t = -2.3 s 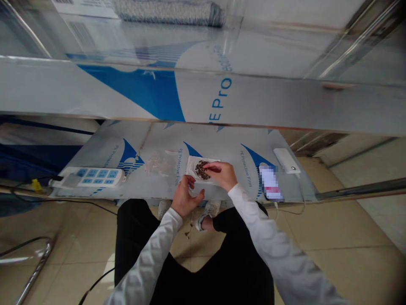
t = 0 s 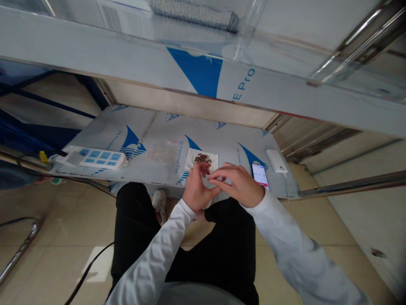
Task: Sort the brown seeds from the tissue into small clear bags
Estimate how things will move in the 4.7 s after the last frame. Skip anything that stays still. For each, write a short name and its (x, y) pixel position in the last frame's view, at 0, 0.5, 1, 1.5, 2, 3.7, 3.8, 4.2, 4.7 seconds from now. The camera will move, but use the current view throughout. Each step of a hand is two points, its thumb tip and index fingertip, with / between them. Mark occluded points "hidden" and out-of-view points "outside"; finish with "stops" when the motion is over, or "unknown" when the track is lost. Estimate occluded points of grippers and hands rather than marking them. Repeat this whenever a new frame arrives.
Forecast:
small clear zip bag: (209, 181) (212, 177) (208, 175) (188, 191) (190, 186) (193, 190) (192, 197) (199, 194) (201, 198)
left hand: (219, 184)/(208, 166) (204, 179)/(206, 181) (210, 189)/(205, 177) (197, 189)/(191, 184) (197, 183)/(192, 178) (192, 192)/(192, 176) (188, 193)/(190, 178) (190, 187)/(190, 188) (195, 190)/(194, 190)
right hand: (210, 180)/(208, 180) (225, 166)/(221, 166) (218, 168)/(215, 168) (210, 170)/(208, 169) (208, 169)/(208, 169) (197, 193)/(195, 187) (196, 198)/(194, 190) (207, 192)/(204, 188) (209, 192)/(208, 191)

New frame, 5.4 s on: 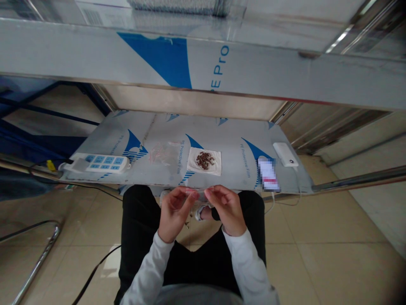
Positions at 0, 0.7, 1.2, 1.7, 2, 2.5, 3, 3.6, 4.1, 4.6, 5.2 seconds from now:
small clear zip bag: (200, 200) (202, 203) (205, 203) (234, 168) stops
small clear zip bag: hidden hidden hidden hidden (162, 158) (160, 156) (175, 176) (192, 200) (199, 200) (201, 199) (188, 197)
left hand: (197, 195)/(195, 193) (201, 199)/(200, 201) (199, 193)/(204, 199) (171, 163)/(166, 165) (171, 164)/(161, 165) (168, 163)/(163, 165) (175, 172)/(174, 170) (191, 192)/(192, 191) (195, 204)/(196, 205) (203, 205)/(207, 189) (197, 199)/(188, 190)
right hand: (207, 193)/(206, 194) (205, 198)/(204, 197) (213, 198)/(210, 197) (243, 161)/(252, 158) (224, 184)/(225, 178) (214, 209)/(214, 202) (194, 184)/(201, 164) (195, 200)/(191, 193) (207, 201)/(199, 200) (199, 204)/(197, 204) (205, 169)/(203, 168)

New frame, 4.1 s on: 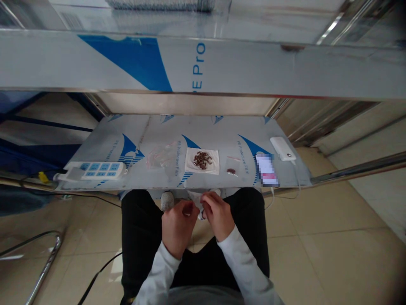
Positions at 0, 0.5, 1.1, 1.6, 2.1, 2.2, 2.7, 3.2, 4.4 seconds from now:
small clear zip bag: (197, 202) (198, 200) (185, 198) (190, 185) (195, 188) (193, 189) (180, 191) stops
left hand: (194, 206)/(194, 207) (201, 207)/(205, 190) (196, 200)/(186, 192) (197, 185)/(192, 177) (202, 187)/(200, 179) (200, 188)/(197, 179) (187, 191)/(183, 184) stops
right hand: (205, 202)/(197, 201) (197, 206)/(194, 206) (203, 169)/(201, 168) (202, 166)/(201, 163) (194, 183)/(192, 182) (191, 185)/(190, 186) (211, 165)/(207, 163) (209, 162)/(206, 157) (201, 169)/(200, 169)

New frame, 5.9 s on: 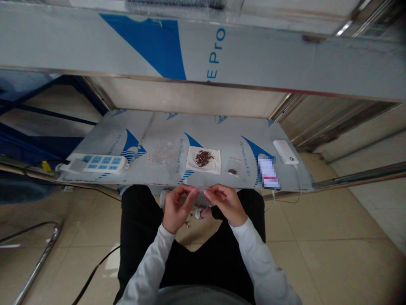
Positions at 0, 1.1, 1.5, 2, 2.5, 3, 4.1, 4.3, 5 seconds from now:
small clear zip bag: (200, 198) (215, 192) (235, 166) stops
small clear zip bag: hidden hidden (160, 160) (179, 177) (192, 194) (194, 200) (183, 209) (185, 204) (199, 189)
left hand: (196, 192)/(196, 192) (209, 179)/(216, 189) (170, 165)/(163, 167) (178, 173)/(175, 175) (191, 190)/(188, 194) (191, 203)/(190, 207) (192, 208)/(187, 202) (193, 205)/(188, 198) (202, 190)/(202, 181)
right hand: (205, 194)/(205, 194) (220, 183)/(218, 185) (242, 156)/(247, 157) (208, 179)/(210, 167) (194, 190)/(191, 185) (196, 201)/(191, 198) (206, 163)/(203, 163) (207, 161)/(205, 161) (196, 184)/(193, 181)

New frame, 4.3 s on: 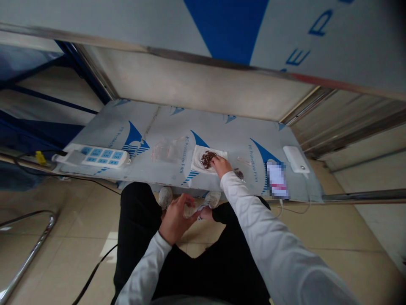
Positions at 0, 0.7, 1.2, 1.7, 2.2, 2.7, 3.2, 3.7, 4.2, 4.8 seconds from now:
small clear zip bag: (190, 210) (206, 195) (191, 191) (186, 192) (190, 190) (199, 196) (200, 203) (204, 208) (209, 215) (219, 204)
left hand: (198, 211)/(193, 203) (210, 196)/(210, 187) (199, 190)/(194, 183) (193, 190)/(188, 184) (198, 190)/(193, 182) (206, 195)/(206, 188) (211, 212)/(202, 188) (200, 201)/(199, 200) (211, 208)/(211, 207) (217, 195)/(221, 202)
right hand: (213, 162)/(210, 163) (205, 191)/(202, 187) (208, 170)/(207, 167) (208, 167)/(205, 165) (204, 171)/(203, 166) (200, 198)/(199, 195) (212, 204)/(210, 206) (212, 203)/(210, 202) (218, 210)/(218, 213) (227, 200)/(224, 200)

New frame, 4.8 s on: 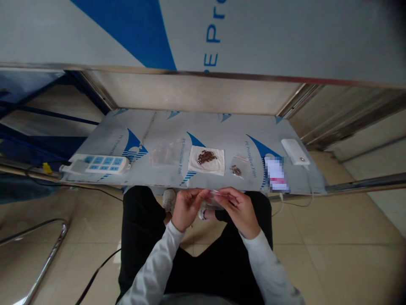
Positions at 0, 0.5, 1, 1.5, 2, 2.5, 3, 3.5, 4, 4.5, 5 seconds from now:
small clear zip bag: (213, 201) (237, 167) stops
small clear zip bag: hidden (160, 155) (161, 159) (179, 185) (195, 208) (182, 199) (184, 206) (181, 203) (190, 190) (190, 201) (184, 199)
left hand: (208, 192)/(213, 199) (169, 157)/(166, 159) (166, 160)/(163, 160) (178, 183)/(170, 182) (193, 210)/(193, 211) (192, 197)/(186, 193) (191, 204)/(188, 200) (189, 200)/(185, 197) (196, 190)/(193, 182) (197, 200)/(196, 190) (192, 196)/(192, 187)
right hand: (218, 196)/(216, 196) (239, 158)/(242, 157) (233, 166)/(235, 158) (193, 183)/(190, 180) (199, 201)/(193, 199) (209, 164)/(208, 159) (211, 159)/(208, 157) (213, 158)/(210, 156) (187, 186)/(186, 182) (186, 198)/(179, 194) (186, 199)/(175, 192)

